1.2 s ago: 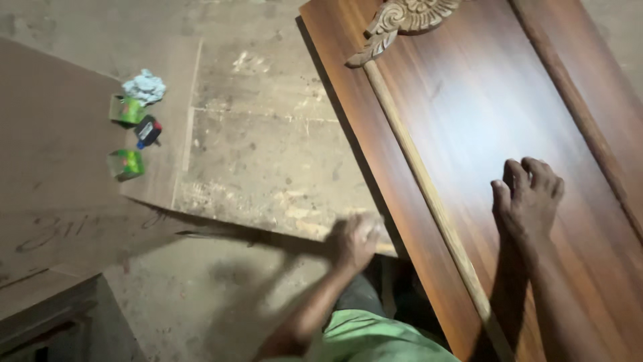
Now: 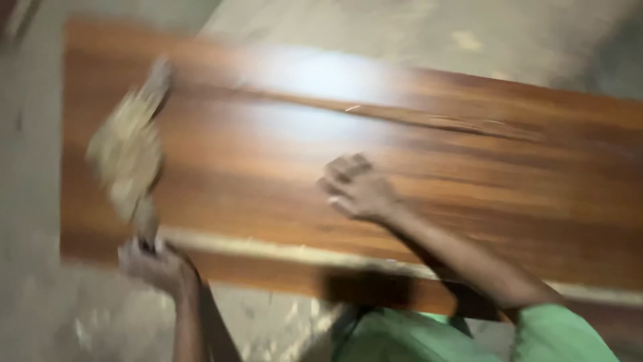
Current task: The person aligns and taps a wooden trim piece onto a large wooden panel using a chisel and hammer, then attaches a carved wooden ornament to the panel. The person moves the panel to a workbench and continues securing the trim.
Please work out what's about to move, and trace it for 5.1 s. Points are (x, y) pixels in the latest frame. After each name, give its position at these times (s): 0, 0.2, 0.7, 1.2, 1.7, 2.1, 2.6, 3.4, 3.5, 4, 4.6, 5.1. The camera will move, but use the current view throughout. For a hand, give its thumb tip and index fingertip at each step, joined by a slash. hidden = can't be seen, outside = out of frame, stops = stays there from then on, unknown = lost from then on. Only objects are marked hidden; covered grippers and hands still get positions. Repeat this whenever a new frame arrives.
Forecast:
wooden-handled hammer: hidden hidden hidden hidden (342, 46) (279, 52) (216, 166) (165, 186) (154, 186) (170, 184) (193, 133) (203, 118)
left hand: (223, 184)/(214, 174) (297, 151)/(278, 135) (468, 122)/(458, 92) (470, 122)/(460, 91) (243, 95)/(201, 82) (247, 102)/(204, 88) (178, 161)/(158, 150) (164, 182)/(153, 167) (163, 181)/(153, 167) (168, 186)/(149, 171) (179, 171)/(158, 164) (176, 173)/(157, 164)
right hand: (334, 202)/(328, 180) (351, 211)/(342, 188) (513, 81)/(526, 60) (566, 64)/(585, 39) (381, 100)/(377, 53) (323, 71)/(301, 41) (277, 174)/(250, 153) (238, 187)/(203, 175) (228, 186)/(190, 175) (236, 182)/(203, 169) (266, 151)/(238, 126) (265, 135)/(241, 110)

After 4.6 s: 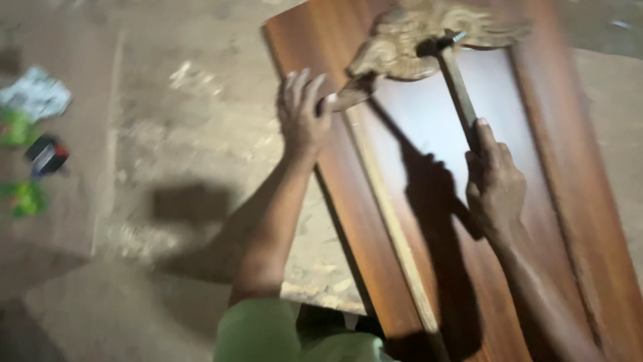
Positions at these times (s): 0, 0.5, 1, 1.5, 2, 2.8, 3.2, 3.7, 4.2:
wooden-handled hammer: (462, 103) (455, 89) (414, 90) (385, 129) (554, 66) (591, 93) outside outside hidden
left hand: (331, 99)/(320, 78) (327, 98)/(318, 77) (320, 99)/(313, 77) (320, 99)/(310, 72) (325, 98)/(312, 76) (322, 99)/(315, 77) (319, 96)/(314, 77) (314, 92)/(304, 74) (358, 248)/(342, 240)
right hand: (471, 156)/(485, 123) (461, 137)/(468, 103) (431, 139)/(434, 105) (409, 162)/(400, 134) (539, 110)/(556, 76) (563, 146)/(577, 116) outside (612, 239)/(624, 231) (594, 210)/(601, 210)

